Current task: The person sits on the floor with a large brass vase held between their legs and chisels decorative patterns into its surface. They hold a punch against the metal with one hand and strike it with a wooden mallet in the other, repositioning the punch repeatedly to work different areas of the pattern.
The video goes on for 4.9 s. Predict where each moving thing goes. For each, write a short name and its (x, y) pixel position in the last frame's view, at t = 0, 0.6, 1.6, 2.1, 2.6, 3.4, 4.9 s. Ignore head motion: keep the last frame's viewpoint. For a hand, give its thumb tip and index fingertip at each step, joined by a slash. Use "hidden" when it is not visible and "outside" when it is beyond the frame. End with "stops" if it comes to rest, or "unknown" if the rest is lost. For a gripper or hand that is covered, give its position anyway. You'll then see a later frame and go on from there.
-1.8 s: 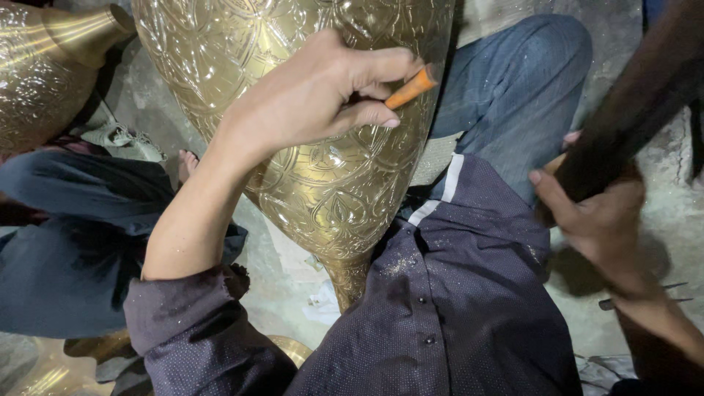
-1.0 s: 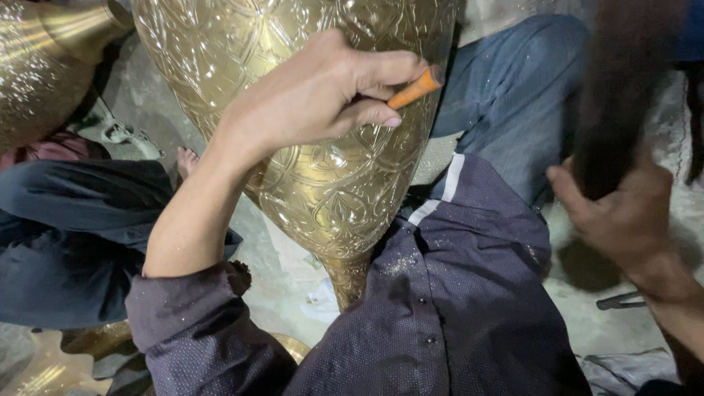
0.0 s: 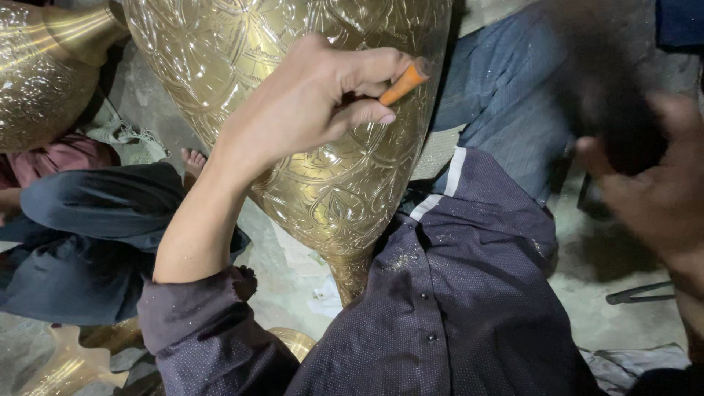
orange-handled metal punch: (403, 85) (405, 91) (408, 87) (407, 90) (408, 94) (408, 100) (232, 88)
flat wooden mallet: (605, 93) (539, 97) (597, 93) (655, 90) (654, 95) (540, 109) (541, 93)
left hand: (400, 117)/(400, 87) (400, 121)/(412, 83) (402, 122)/(381, 89) (402, 124)/(383, 94) (401, 126)/(377, 92) (404, 133)/(386, 101) (271, 99)/(247, 88)
right hand: (586, 155)/(620, 114) (576, 159)/(594, 129) (583, 155)/(609, 126) (579, 149)/(606, 113) (593, 162)/(617, 146) (601, 157)/(619, 125) (538, 162)/(562, 130)

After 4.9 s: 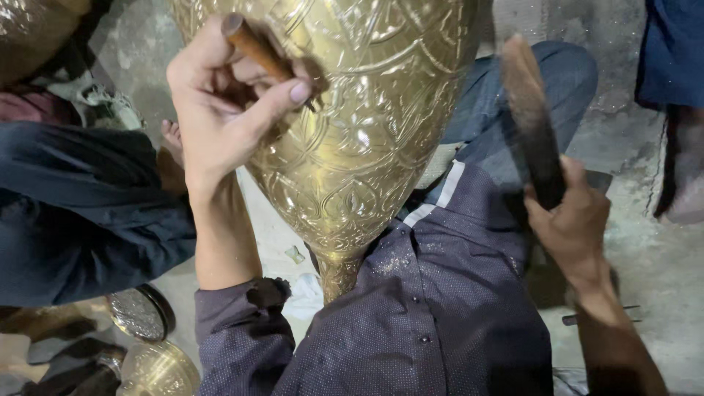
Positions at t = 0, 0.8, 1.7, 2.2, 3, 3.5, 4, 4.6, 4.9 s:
orange-handled metal punch: (267, 59) (272, 106) (328, 128) (328, 122) (378, 104) (377, 100) (393, 104) (378, 91) (422, 120)
flat wooden mallet: (535, 123) (537, 137) (567, 70) (363, 69) (502, 71) (656, 110) (575, 88) (550, 100) (500, 111)
left hand: (305, 78)/(282, 62) (305, 121)/(284, 110) (349, 133)/(337, 128) (351, 129)/(333, 139) (386, 124)/(386, 82) (384, 128)/(385, 77) (392, 139)/(391, 102) (395, 129)/(393, 83) (408, 143)/(430, 111)
right hand: (523, 185)/(549, 159) (509, 184)/(534, 166) (615, 134)/(618, 76) (548, 104)/(525, 43) (577, 141)/(583, 90) (575, 150)/(586, 111) (564, 137)/(577, 117) (547, 147)/(567, 126) (507, 178)/(534, 137)

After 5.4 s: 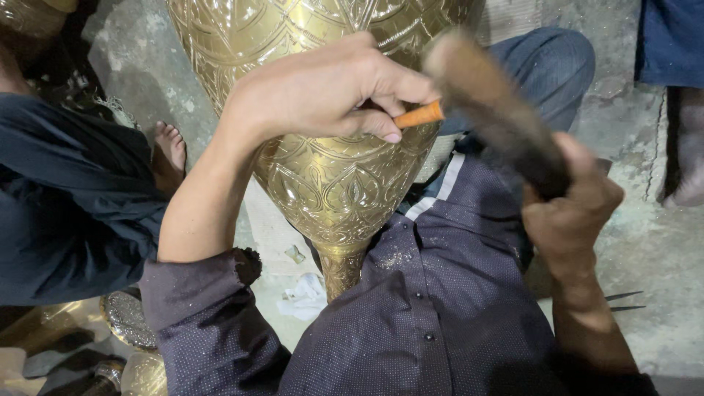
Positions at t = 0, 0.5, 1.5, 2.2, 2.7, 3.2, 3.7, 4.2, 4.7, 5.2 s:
large engraved brass vase: (328, 116) (328, 116) (328, 116) (317, 63) (314, 48) (317, 61) (322, 92) stops
orange-handled metal punch: (417, 117) (418, 115) (225, 33) (214, 109) (200, 110) (184, 111) (164, 112) outside (387, 21) (394, 20)
flat wooden mallet: (500, 116) (484, 93) (564, 96) (482, 202) (482, 202) (482, 202) (472, 179) (569, 102) (538, 53) outside
left hand: (404, 140)/(440, 105) (402, 135)/(413, 110) (281, 28)/outside (197, 73)/(212, 80) (208, 85)/(227, 45) (221, 69)/(223, 56) (185, 88)/(162, 74) (355, 22)/outside (395, 63)/outside (396, 67)/outside
right hand: (523, 166)/(554, 142) (513, 149)/(542, 117) (513, 158)/(541, 135) outside outside outside (448, 182)/(481, 146) (541, 156)/(536, 134) (551, 117)/(578, 93) (647, 102)/(674, 36)

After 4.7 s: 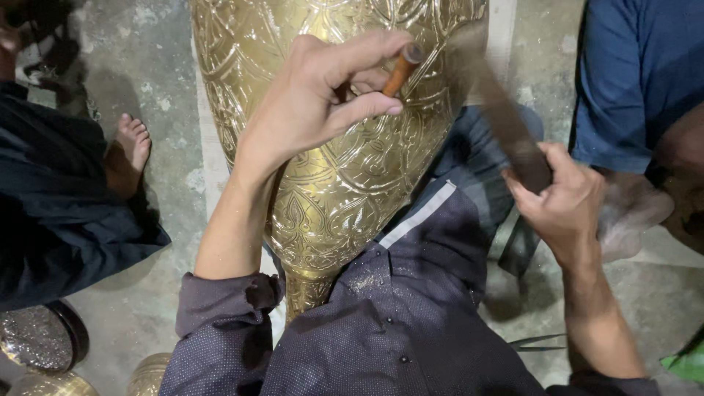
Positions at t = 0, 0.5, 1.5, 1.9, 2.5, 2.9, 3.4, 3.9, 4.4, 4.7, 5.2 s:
orange-handled metal punch: (399, 75) (404, 74) (404, 77) (405, 78) (400, 83) (402, 77) (412, 61) (408, 78) (409, 70) (407, 79) (426, 68)
flat wooden mallet: (504, 121) (653, 99) (619, 106) (595, 128) (540, 106) (541, 98) (579, 98) (532, 93) (534, 99) (536, 102) (564, 123)
left hand: (399, 109)/(408, 38) (398, 112)/(400, 48) (411, 116)/(415, 54) (421, 111)/(430, 47) (404, 113)/(411, 54) (400, 109)/(410, 51) (408, 98)/(420, 23) (401, 102)/(419, 49) (408, 107)/(416, 58) (402, 112)/(408, 65) (419, 107)/(442, 35)
right hand: (508, 174)/(530, 158) (579, 174)/(600, 128) (642, 140)/(603, 130) (632, 157)/(590, 147) (621, 164)/(627, 141) (604, 167)/(614, 125) (575, 164)/(592, 115) (585, 175)/(602, 132) (604, 189)/(618, 156) (588, 192)/(607, 153) (557, 191)/(578, 143)

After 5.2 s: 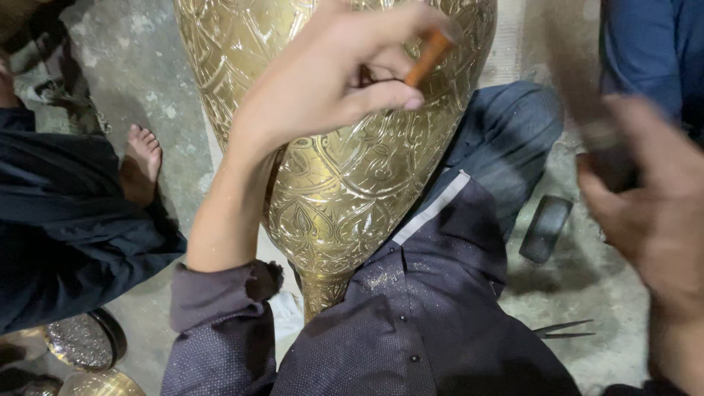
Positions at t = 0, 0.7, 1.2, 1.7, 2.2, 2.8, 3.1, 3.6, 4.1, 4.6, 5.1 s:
orange-handled metal punch: (427, 61) (438, 68) (435, 69) (426, 82) (424, 83) (425, 88) (427, 87) (374, 79) (384, 79) (384, 77) (359, 92)
flat wooden mallet: (588, 105) (636, 104) (559, 108) (596, 100) (672, 144) (644, 111) (669, 154) (521, 120) (560, 71) (621, 76) (523, 90)
left hand: (422, 103)/(442, 22) (421, 112)/(450, 46) (423, 109)/(447, 42) (419, 120)/(446, 58) (415, 120)/(431, 64) (413, 127)/(435, 74) (413, 127)/(434, 71) (389, 114)/(391, 58) (393, 116)/(400, 56) (389, 113)/(392, 65) (377, 119)/(366, 69)
right hand: (582, 178)/(604, 125) (585, 170)/(622, 127) (598, 180)/(625, 125) (577, 166)/(607, 108) (609, 183)/(619, 155) (610, 188)/(635, 136) (597, 190)/(627, 135) (572, 187)/(580, 122) (628, 148)/(627, 95) (633, 129)/(636, 77) (607, 142)/(618, 84)

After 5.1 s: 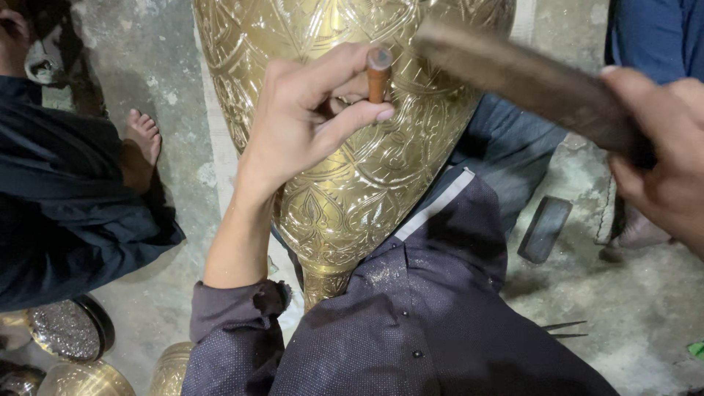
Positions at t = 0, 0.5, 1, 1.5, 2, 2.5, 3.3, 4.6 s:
orange-handled metal punch: (377, 81) (384, 86) (382, 96) (386, 82) (383, 90) (373, 85) (377, 88) (379, 88)
flat wooden mallet: (533, 90) (540, 59) (535, 76) (670, 58) (528, 80) (542, 56) (657, 43) (629, 53)
left hand: (393, 110)/(387, 58) (396, 113)/(398, 60) (393, 116)/(395, 69) (395, 111)/(399, 54) (392, 110)/(393, 58) (383, 109)/(383, 54) (400, 108)/(393, 46) (385, 118)/(382, 78)
right hand: (614, 145)/(627, 87) (634, 131)/(639, 77) (627, 122)/(630, 71) (628, 120)/(629, 70) (629, 124)/(630, 71) (623, 122)/(623, 69) (628, 125)/(620, 82) (628, 134)/(618, 89)

